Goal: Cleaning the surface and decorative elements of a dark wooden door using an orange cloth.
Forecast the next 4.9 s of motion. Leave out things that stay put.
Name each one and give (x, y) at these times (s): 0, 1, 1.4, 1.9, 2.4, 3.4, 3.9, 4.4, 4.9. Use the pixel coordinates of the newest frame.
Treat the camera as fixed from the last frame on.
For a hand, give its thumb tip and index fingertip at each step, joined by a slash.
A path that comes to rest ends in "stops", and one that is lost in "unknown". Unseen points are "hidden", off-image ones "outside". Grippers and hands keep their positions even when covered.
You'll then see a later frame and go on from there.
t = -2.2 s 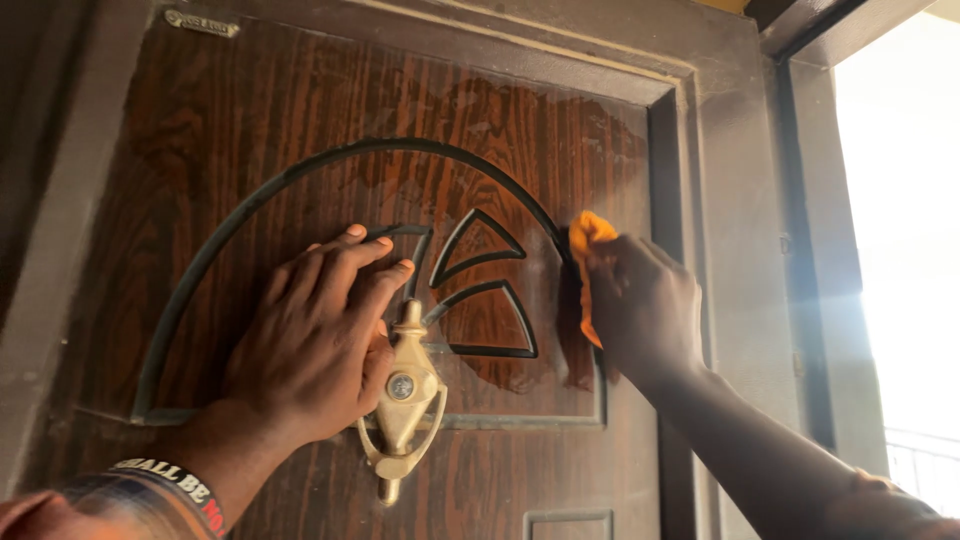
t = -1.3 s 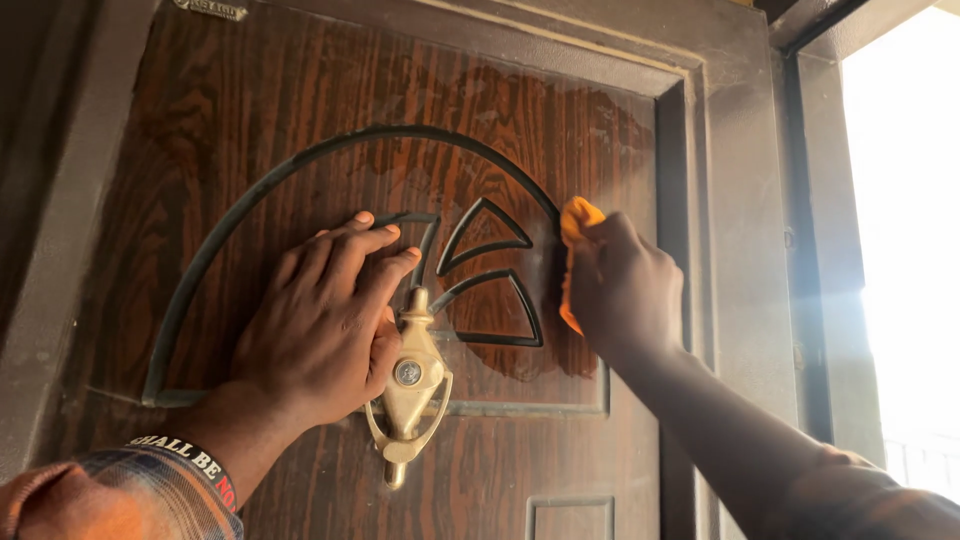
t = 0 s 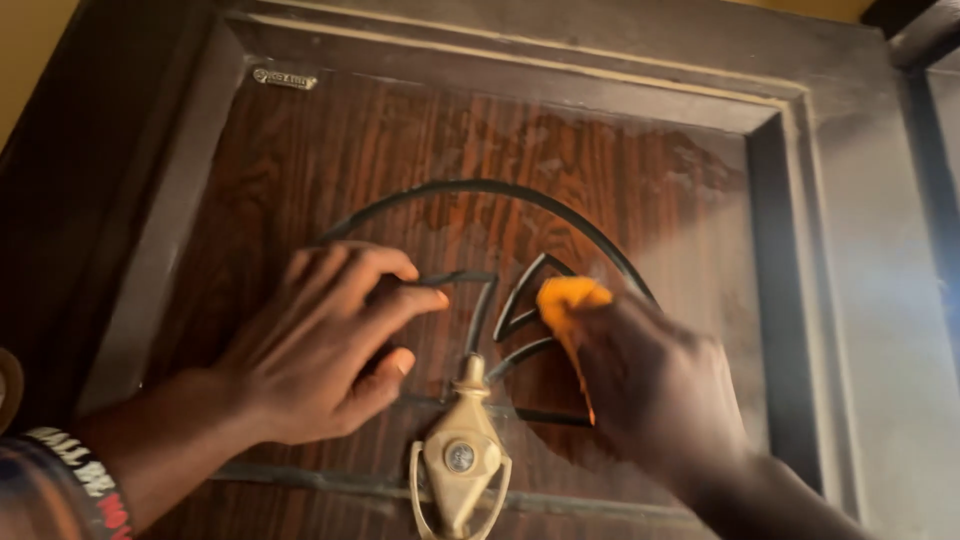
orange cloth: (569, 310) (358, 238) (335, 208) (302, 207) (293, 211) (237, 321) (187, 340) (192, 296) (162, 307)
left hand: (405, 355)/(431, 296) (201, 271)/(224, 230) (214, 263)/(212, 229) (206, 266)/(212, 230) (199, 269)/(198, 242) (195, 266)/(200, 241) (179, 244)/(177, 222) (133, 260)/(135, 258) (80, 248)/(80, 200)
right hand: (590, 343)/(591, 325) (371, 252)/(381, 243) (342, 223)/(349, 212) (319, 235)/(316, 212) (308, 237)/(310, 222) (268, 340)/(264, 334) (204, 363)/(196, 346) (205, 325)/(195, 299) (177, 323)/(175, 321)

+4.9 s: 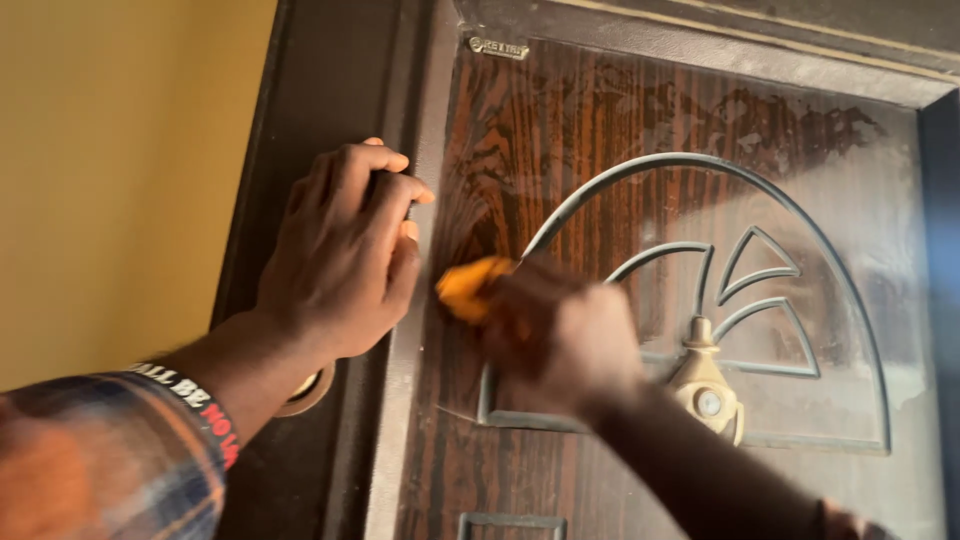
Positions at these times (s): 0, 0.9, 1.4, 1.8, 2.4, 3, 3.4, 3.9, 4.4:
orange cloth: (474, 289) (487, 253) (471, 280) (452, 275) (495, 236) (483, 182) (536, 202) stops
left hand: (404, 237)/(417, 193) (398, 250)/(408, 214) (383, 259)/(394, 220) (379, 260)/(393, 222) (385, 267)/(399, 227) (415, 282)/(391, 222) (410, 281)/(388, 219) (407, 280)/(386, 219) (403, 286)/(380, 223)
right hand: (494, 305)/(482, 301) (496, 269)/(493, 259) (492, 286)/(479, 274) (448, 292)/(450, 277) (506, 270)/(481, 247) (508, 206)/(488, 191) (546, 225)/(541, 219) (549, 217)/(541, 210) (557, 228)/(542, 209)

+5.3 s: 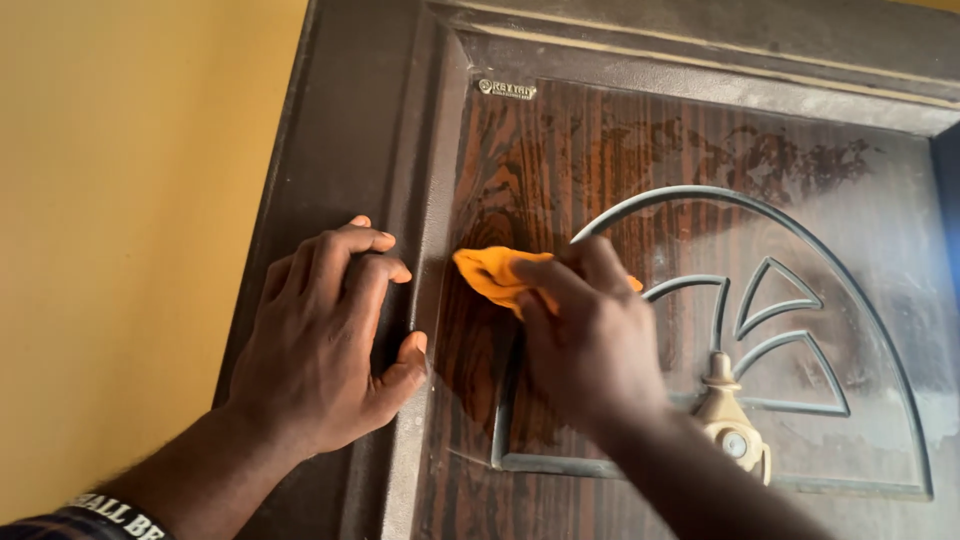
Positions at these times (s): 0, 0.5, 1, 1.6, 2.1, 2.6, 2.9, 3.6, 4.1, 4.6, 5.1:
orange cloth: (502, 278) (490, 261) (456, 291) (462, 345) (511, 341) (562, 323) (512, 403) (638, 252) (621, 259) (604, 291) (644, 313)
left hand: (419, 333)/(392, 277) (407, 330)/(392, 276) (405, 326)/(389, 274) (400, 312)/(394, 267) (409, 328)/(396, 272) (418, 336)/(394, 270) (414, 341)/(391, 277) (405, 332)/(386, 274) (451, 330)/(463, 282) (550, 298)/(552, 266) (586, 311)/(582, 280)
right hand: (527, 293)/(520, 274) (529, 277)/(515, 256) (493, 300)/(470, 276) (490, 350)/(471, 339) (540, 360)/(522, 338) (558, 359)/(558, 343) (553, 391)/(527, 385) (666, 275)/(665, 247) (655, 278)/(653, 261) (658, 293)/(658, 276) (674, 319)/(669, 297)

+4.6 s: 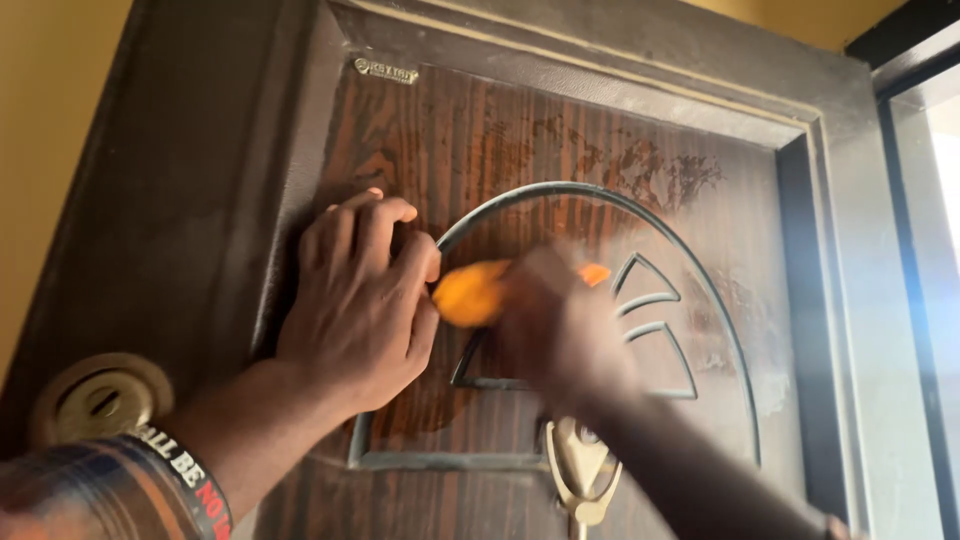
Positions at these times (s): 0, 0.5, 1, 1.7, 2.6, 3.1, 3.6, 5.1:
orange cloth: (477, 293) (514, 314) (546, 313) (608, 263) (631, 289) (608, 291) (618, 293) (645, 348)
left hand: (422, 299)/(424, 267) (459, 312)/(455, 282) (454, 317)/(456, 294) (485, 304)/(472, 274) (528, 315)/(537, 248) (539, 303)/(556, 250) (556, 313)/(568, 252) (556, 310)/(571, 250)
right hand: (526, 295)/(526, 279) (541, 320)/(537, 299) (563, 331)/(557, 311) (637, 278)/(644, 252) (668, 298)/(667, 280) (646, 299)/(639, 276) (650, 305)/(642, 286) (667, 372)/(654, 356)

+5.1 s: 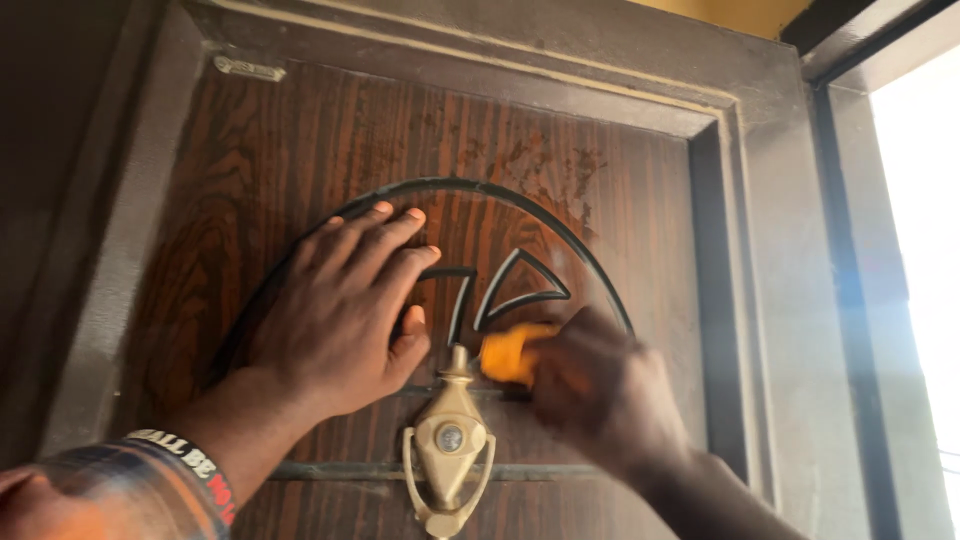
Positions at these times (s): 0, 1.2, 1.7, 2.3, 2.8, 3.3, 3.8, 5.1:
orange cloth: (513, 353) (490, 264) (489, 288) (544, 220) (554, 217) (540, 222) (509, 245) (535, 129)
left hand: (413, 312)/(424, 247) (410, 314)/(423, 249) (409, 317)/(423, 251) (421, 318)/(429, 256) (416, 314)/(427, 251) (411, 313)/(425, 248) (410, 315)/(424, 249) (370, 159)/(362, 136)
right hand: (536, 378)/(521, 360) (512, 273)/(518, 262) (507, 303)/(499, 284) (556, 247)/(548, 224) (570, 235)/(571, 222) (564, 243)/(565, 231) (542, 269)/(540, 249) (534, 153)/(550, 144)

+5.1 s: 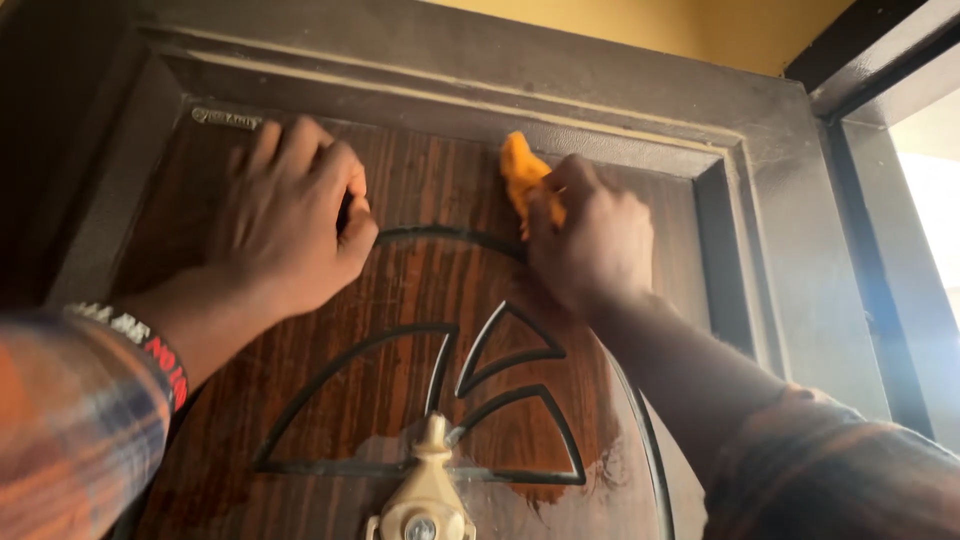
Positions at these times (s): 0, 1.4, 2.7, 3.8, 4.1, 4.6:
orange cloth: (525, 179) (490, 193) (491, 220) (543, 181) (535, 211) (536, 217)
left hand: (358, 215)/(347, 193) (340, 273)/(335, 218) (345, 249)/(341, 197) (353, 244)/(352, 197) (347, 249)/(347, 198) (336, 279)/(339, 221)
right hand: (525, 202)/(542, 193) (526, 197)/(533, 168) (495, 224)/(517, 229) (541, 196)/(566, 199) (531, 227)/(558, 223) (540, 234)/(566, 232)

